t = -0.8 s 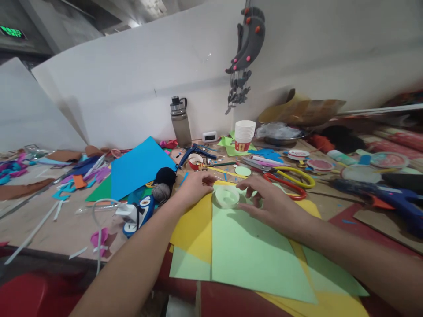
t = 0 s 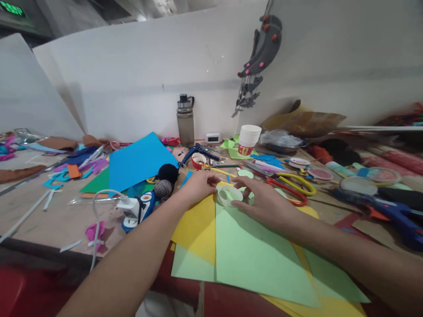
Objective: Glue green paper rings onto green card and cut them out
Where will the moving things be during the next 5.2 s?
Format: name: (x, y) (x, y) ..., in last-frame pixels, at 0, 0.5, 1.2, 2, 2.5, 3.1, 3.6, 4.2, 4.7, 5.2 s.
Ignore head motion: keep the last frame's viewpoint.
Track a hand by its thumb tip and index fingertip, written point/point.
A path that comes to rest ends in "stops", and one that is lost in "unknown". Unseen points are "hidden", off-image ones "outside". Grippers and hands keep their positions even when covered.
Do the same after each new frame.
left hand: (215, 191)/(222, 184) (215, 190)/(223, 185) (216, 185)/(223, 183) (236, 200)/(233, 177) (232, 200)/(232, 177) (231, 200)/(231, 178) stops
right hand: (233, 200)/(230, 184) (233, 202)/(231, 184) (234, 201)/(231, 183) (249, 179)/(248, 178) (255, 174)/(252, 175) (278, 155)/(274, 155) (275, 157)/(270, 156) (276, 155)/(272, 155) (286, 149)/(282, 148) (258, 163)/(256, 169)

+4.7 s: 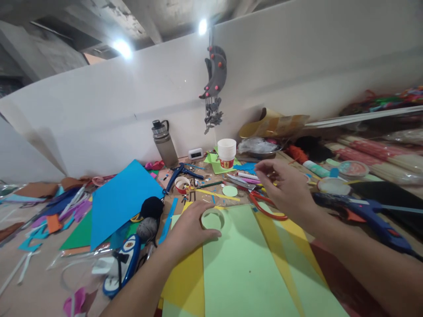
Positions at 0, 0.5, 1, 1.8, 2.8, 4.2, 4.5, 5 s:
red and clear pen: hidden hidden hidden (236, 201) (238, 198) (242, 200) (242, 200) (255, 186)
left hand: (220, 234)/(216, 206) (221, 235)/(217, 206) (222, 236)/(215, 206) (213, 219)/(208, 202) (219, 235)/(214, 210) (219, 236)/(215, 215) (220, 236)/(216, 213) (217, 223)/(209, 206)
right hand: (258, 172)/(255, 169) (239, 184)/(239, 188) (225, 185)/(227, 186) (228, 197)/(228, 199) (233, 192)/(227, 196) (227, 202)/(227, 203) (227, 203)/(227, 203) (237, 187)/(237, 187)

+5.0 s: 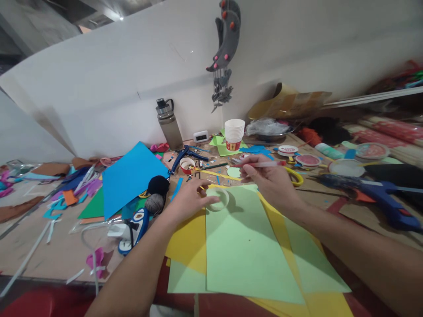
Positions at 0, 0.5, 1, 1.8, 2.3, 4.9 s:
red and clear pen: (261, 164) (265, 156) (254, 164) (253, 164) (240, 183) (224, 190)
left hand: (220, 199)/(212, 184) (220, 206)/(214, 187) (220, 209)/(215, 187) (221, 212)/(216, 186) (220, 209)/(216, 186) (216, 210)/(214, 186)
right hand: (243, 165)/(241, 165) (247, 160)/(244, 167) (242, 165)/(242, 173) (243, 165)/(240, 169) (234, 185)/(228, 175) unknown

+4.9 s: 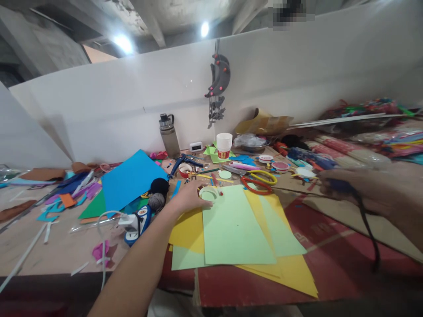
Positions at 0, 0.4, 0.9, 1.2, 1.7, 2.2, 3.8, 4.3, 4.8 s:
light green paper ring: (208, 195) (201, 195) (199, 196) (192, 191) stops
blue hot glue gun: hidden (237, 164) (230, 162) (229, 166) (230, 167) (231, 176) (231, 179) (237, 180) (228, 186)
left hand: (212, 204)/(209, 186) (205, 205)/(201, 189) (202, 205)/(199, 190) (197, 197)/(191, 179) (232, 217)/(226, 219) (231, 218)/(225, 215) (232, 218)/(224, 212) (226, 224)/(226, 226) (234, 224)/(227, 223)

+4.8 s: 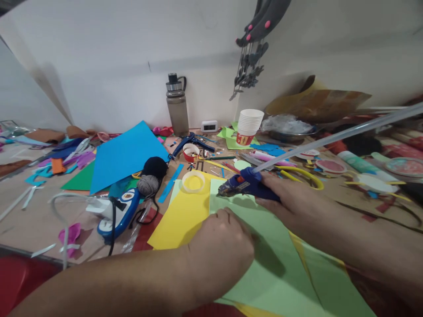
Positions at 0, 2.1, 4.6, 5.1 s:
blue hot glue gun: (246, 182) (253, 182) (250, 171) (261, 173)
right hand: (259, 193)/(252, 186) (270, 191)/(266, 190) (261, 183)/(253, 173) (272, 184)/(266, 178)

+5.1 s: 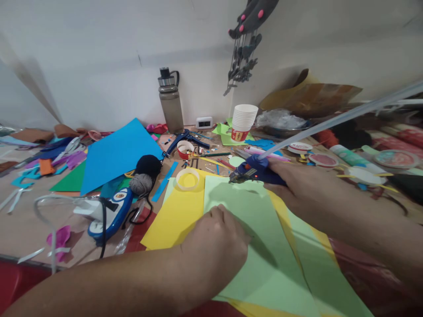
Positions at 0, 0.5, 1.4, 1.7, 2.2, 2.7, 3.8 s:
light green paper ring: (188, 180) (188, 180) (188, 180) (188, 180) (188, 178) (209, 176) (221, 184)
blue hot glue gun: (254, 169) (248, 177) (239, 168) (245, 167) (261, 154) (270, 147) (270, 155)
left hand: (236, 238)/(228, 229) (234, 235)/(227, 232) (240, 236)/(230, 226) (241, 235)/(230, 231) (198, 187)/(189, 162) (217, 183)/(211, 162) (233, 198)/(225, 172)
right hand: (265, 180)/(259, 174) (259, 187)/(256, 185) (248, 178)/(244, 170) (256, 178)/(252, 170) (264, 169)/(264, 167) (270, 162)/(273, 160) (275, 167)/(280, 168)

